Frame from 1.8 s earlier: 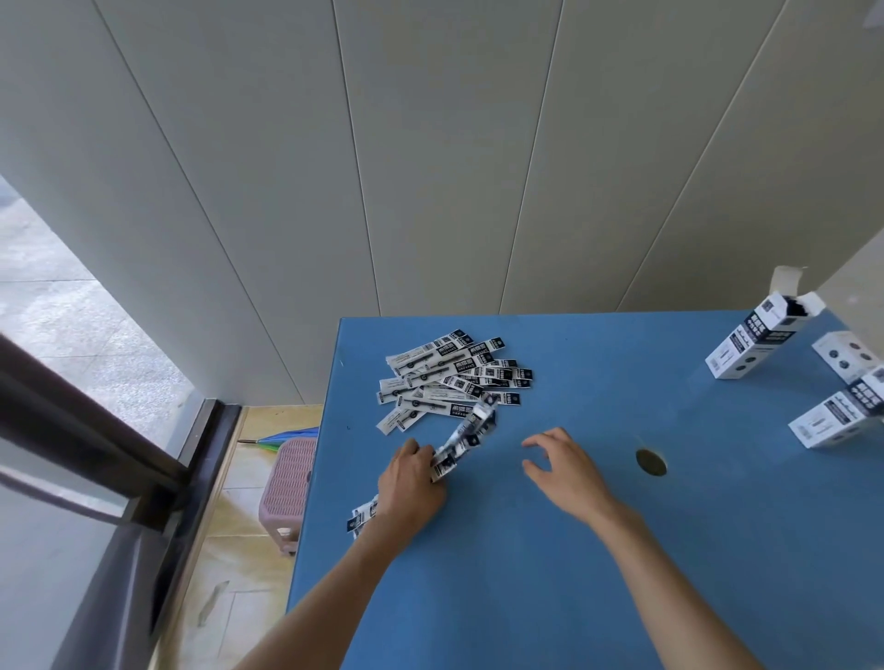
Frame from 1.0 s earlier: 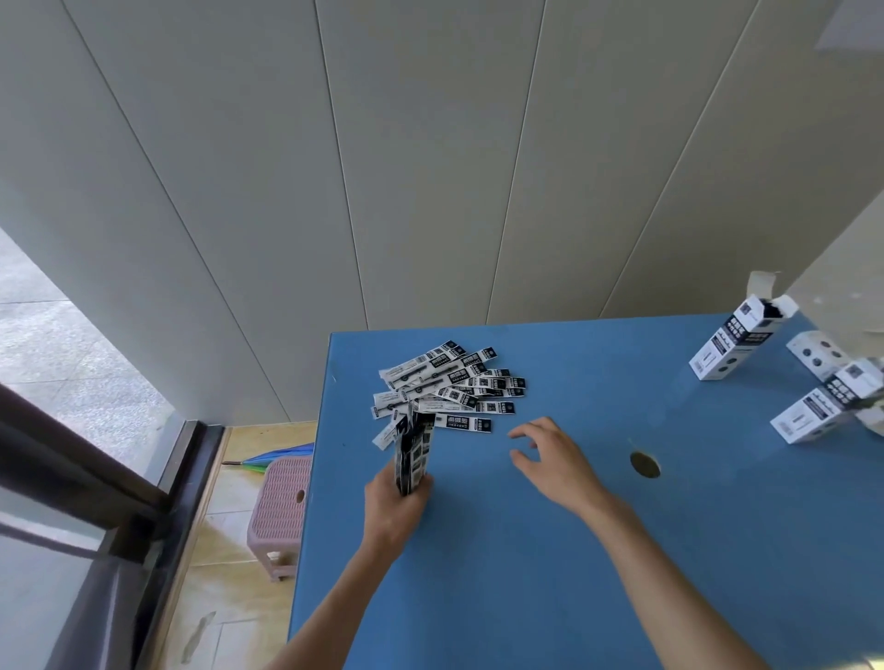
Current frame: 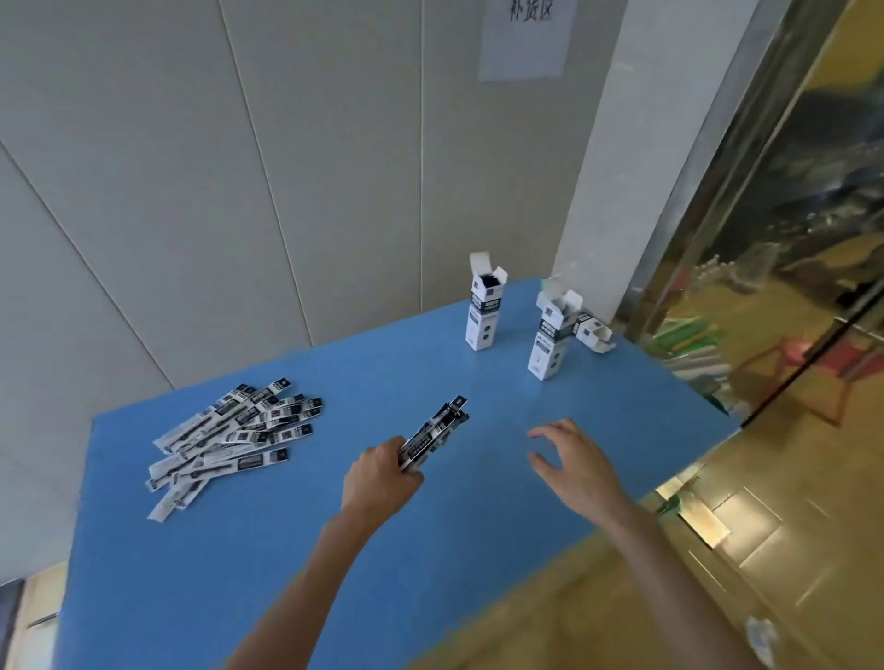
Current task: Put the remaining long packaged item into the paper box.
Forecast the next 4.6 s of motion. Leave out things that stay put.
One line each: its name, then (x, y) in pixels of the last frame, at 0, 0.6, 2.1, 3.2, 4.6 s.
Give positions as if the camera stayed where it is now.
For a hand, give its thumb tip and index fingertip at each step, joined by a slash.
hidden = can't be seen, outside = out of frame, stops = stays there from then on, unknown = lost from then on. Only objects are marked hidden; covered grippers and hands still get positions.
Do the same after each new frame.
open white and black paper box: (552, 340) (552, 340) (552, 340) (519, 379) (497, 410)
bunch of long pen refill packets: (430, 435) (495, 412) (507, 355) (531, 345) (531, 345)
left hand: (409, 473)/(399, 467) (474, 448)/(468, 437) (515, 373)/(487, 335) (542, 371)/(516, 364) (518, 413)/(490, 394)
right hand: (531, 452)/(528, 436) (644, 430)/(631, 417) (588, 330)/(577, 326) (558, 354)/(545, 348) (527, 362)/(527, 363)

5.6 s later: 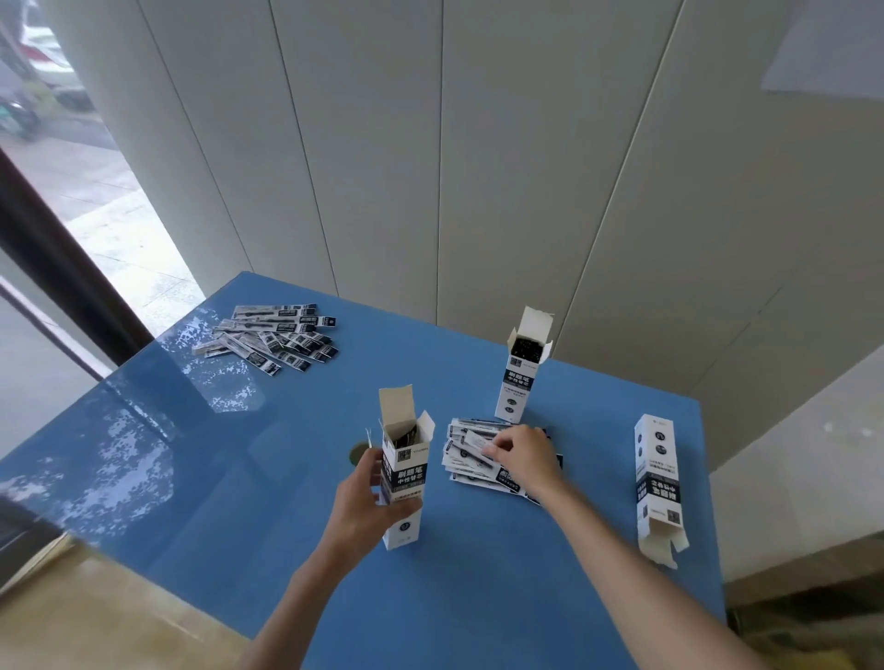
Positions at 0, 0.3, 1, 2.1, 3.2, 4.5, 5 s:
open white and black paper box: (403, 485) (404, 485) (405, 486) (460, 481) (406, 468) (425, 474) (442, 475)
long pen refill packet: (497, 461) (498, 469) (498, 478) (542, 392) hidden hidden hidden
long pen refill packet: hidden hidden hidden hidden hidden (520, 452) (553, 393)
left hand: (415, 504)/(400, 462) (416, 506)/(400, 463) (418, 507)/(404, 466) (461, 517)/(460, 464) (412, 493)/(402, 448) (430, 502)/(424, 456) (443, 506)/(440, 458)
right hand: (483, 448)/(493, 461) (485, 459)/(492, 464) (496, 471)/(485, 475) (534, 388)/(536, 402) (512, 472)/(512, 455) (534, 448)/(541, 455) (577, 377)/(574, 385)

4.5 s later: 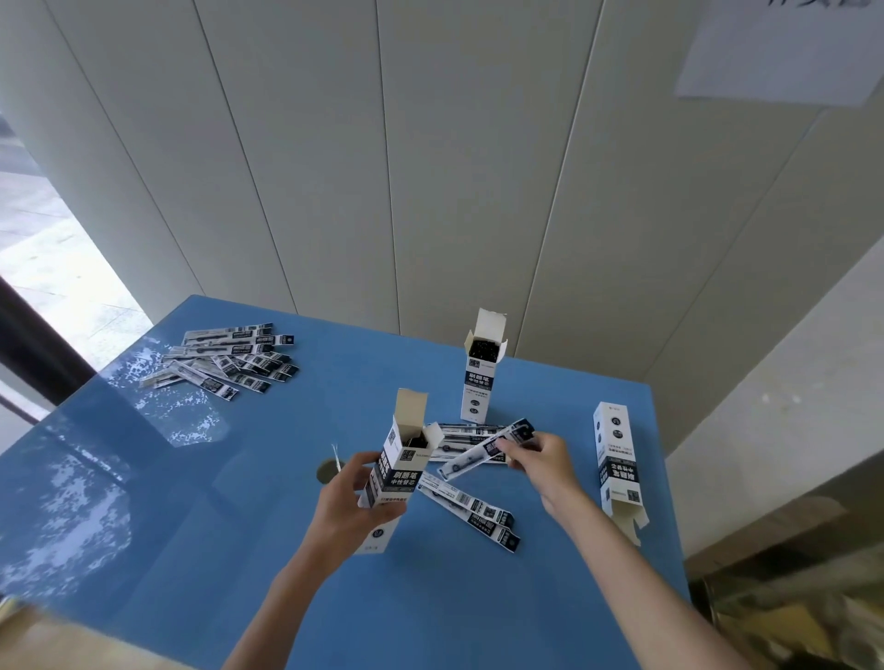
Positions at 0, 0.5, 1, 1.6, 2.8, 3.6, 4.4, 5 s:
open white and black paper box: (394, 483) (411, 482) (419, 479) (423, 480) (389, 488) (396, 490) (420, 487) (427, 483)
long pen refill packet: (485, 450) (509, 390) (471, 392) (454, 405) hidden hidden hidden hidden
long pen refill packet: (470, 511) (470, 511) (470, 511) (470, 511) (459, 498) (481, 491) (521, 393) (493, 397)
left hand: (400, 510)/(390, 465) (412, 512)/(406, 466) (424, 510)/(417, 459) (428, 510)/(421, 460) (397, 514)/(387, 468) (402, 518)/(393, 471) (419, 520)/(415, 470) (429, 513)/(425, 464)
right hand: (498, 445)/(505, 451) (530, 372)/(528, 380) (481, 372)/(482, 371) (445, 398)/(451, 394) (471, 504)/(466, 492) (481, 470)/(465, 479) (508, 387)/(508, 402) (473, 395)/(478, 410)

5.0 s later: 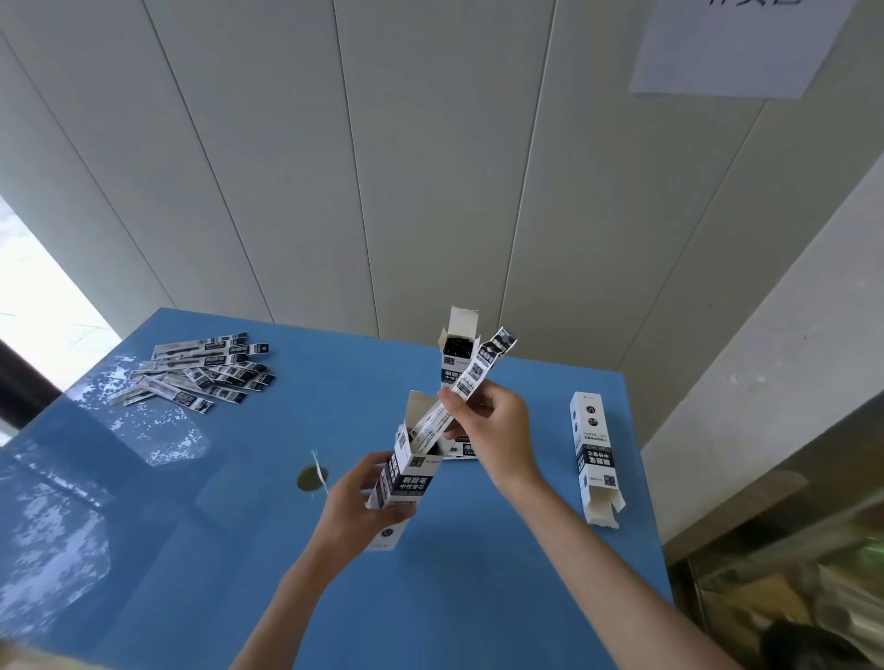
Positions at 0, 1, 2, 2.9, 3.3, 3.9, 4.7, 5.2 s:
open white and black paper box: (406, 482) (375, 476) (371, 475) (369, 490) (371, 489) (358, 494) (364, 492) (376, 492)
long pen refill packet: hidden hidden (443, 479) (452, 481) (442, 511) (413, 538) (449, 493) (469, 442)
left hand: (410, 512)/(404, 463) (383, 505)/(370, 457) (378, 502)/(371, 456) (376, 515)/(365, 468) (376, 516)/(365, 469) (365, 520)/(353, 476) (372, 519)/(359, 474) (381, 521)/(371, 474)
right hand: (445, 391)/(452, 406) (466, 446)/(466, 439) (451, 488)/(457, 477) (475, 483)/(446, 472) (448, 503)/(432, 491) (444, 513)/(440, 517) (461, 501)/(452, 488) (466, 431)/(482, 446)

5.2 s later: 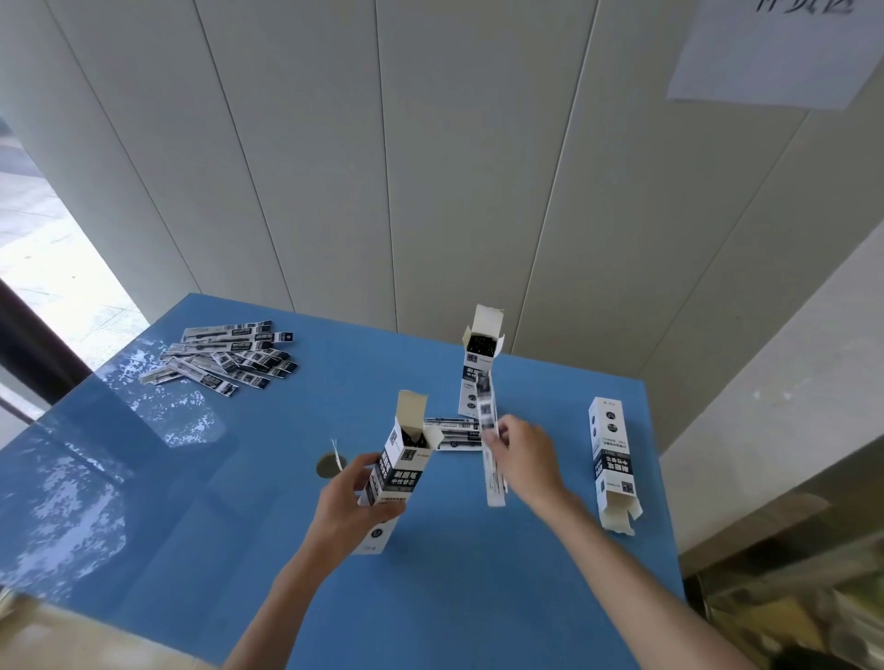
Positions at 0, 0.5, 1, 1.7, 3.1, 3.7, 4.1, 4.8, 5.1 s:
open white and black paper box: (395, 482) (418, 482) (417, 475) (409, 472) (385, 471) (388, 477) (394, 482) (422, 480) (428, 477)
long pen refill packet: (489, 439) (478, 383) (462, 384) hidden hidden hidden hidden hidden hidden
long pen refill packet: hidden hidden hidden hidden (472, 467) (489, 492) (484, 503) (520, 392) (496, 396)
left hand: (399, 510)/(391, 464) (425, 512)/(418, 461) (427, 501)/(419, 451) (416, 496)/(408, 452) (388, 497)/(381, 452) (393, 504)/(385, 458) (398, 508)/(392, 461) (422, 511)/(418, 462) (430, 508)/(428, 456)
right hand: (486, 428)/(501, 444) (472, 376)/(483, 386) (452, 383)/(457, 400) (439, 415)/(439, 411) (475, 477)/(474, 466) (493, 483)/(475, 467) (498, 491)/(476, 484) (508, 390)/(514, 407) (484, 391)/(490, 409)

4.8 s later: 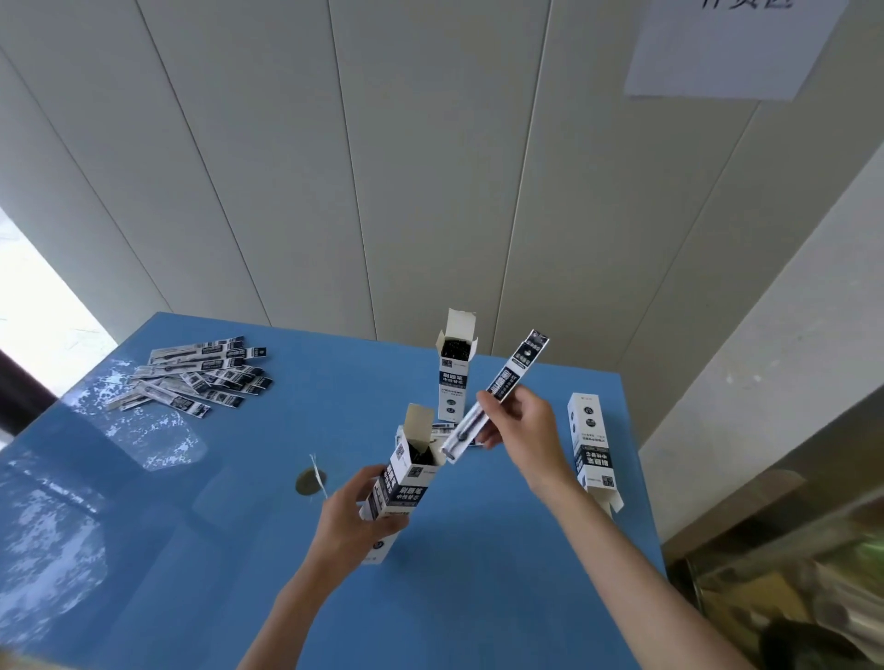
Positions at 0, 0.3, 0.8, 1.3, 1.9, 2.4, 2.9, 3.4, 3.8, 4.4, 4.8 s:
open white and black paper box: (402, 492) (408, 489) (408, 485) (402, 485) (385, 483) (352, 476) (353, 481) (361, 489) (375, 489) (387, 488) (392, 485)
long pen refill packet: (495, 397) (470, 402) (458, 411) (429, 441) hidden hidden hidden hidden hidden hidden hidden
long pen refill packet: hidden hidden hidden hidden hidden (442, 442) (447, 472) (456, 468) (478, 480) (490, 393) (454, 408)
left hand: (404, 523)/(397, 474) (411, 520)/(406, 467) (413, 515)/(406, 464) (407, 513)/(402, 464) (389, 513)/(384, 467) (358, 505)/(350, 458) (359, 508)/(350, 463) (366, 518)/(357, 471) (378, 518)/(370, 471) (391, 518)/(383, 469) (397, 516)/(388, 468)
right hand: (482, 395)/(489, 411) (457, 398)/(465, 415) (432, 422)/(455, 445) (419, 449)/(425, 453) (431, 441)/(431, 449) (453, 459)/(452, 428) (455, 479)/(461, 469) (485, 494)/(465, 489) (478, 489)/(473, 488) (494, 383)/(497, 392) (461, 394)/(462, 400)

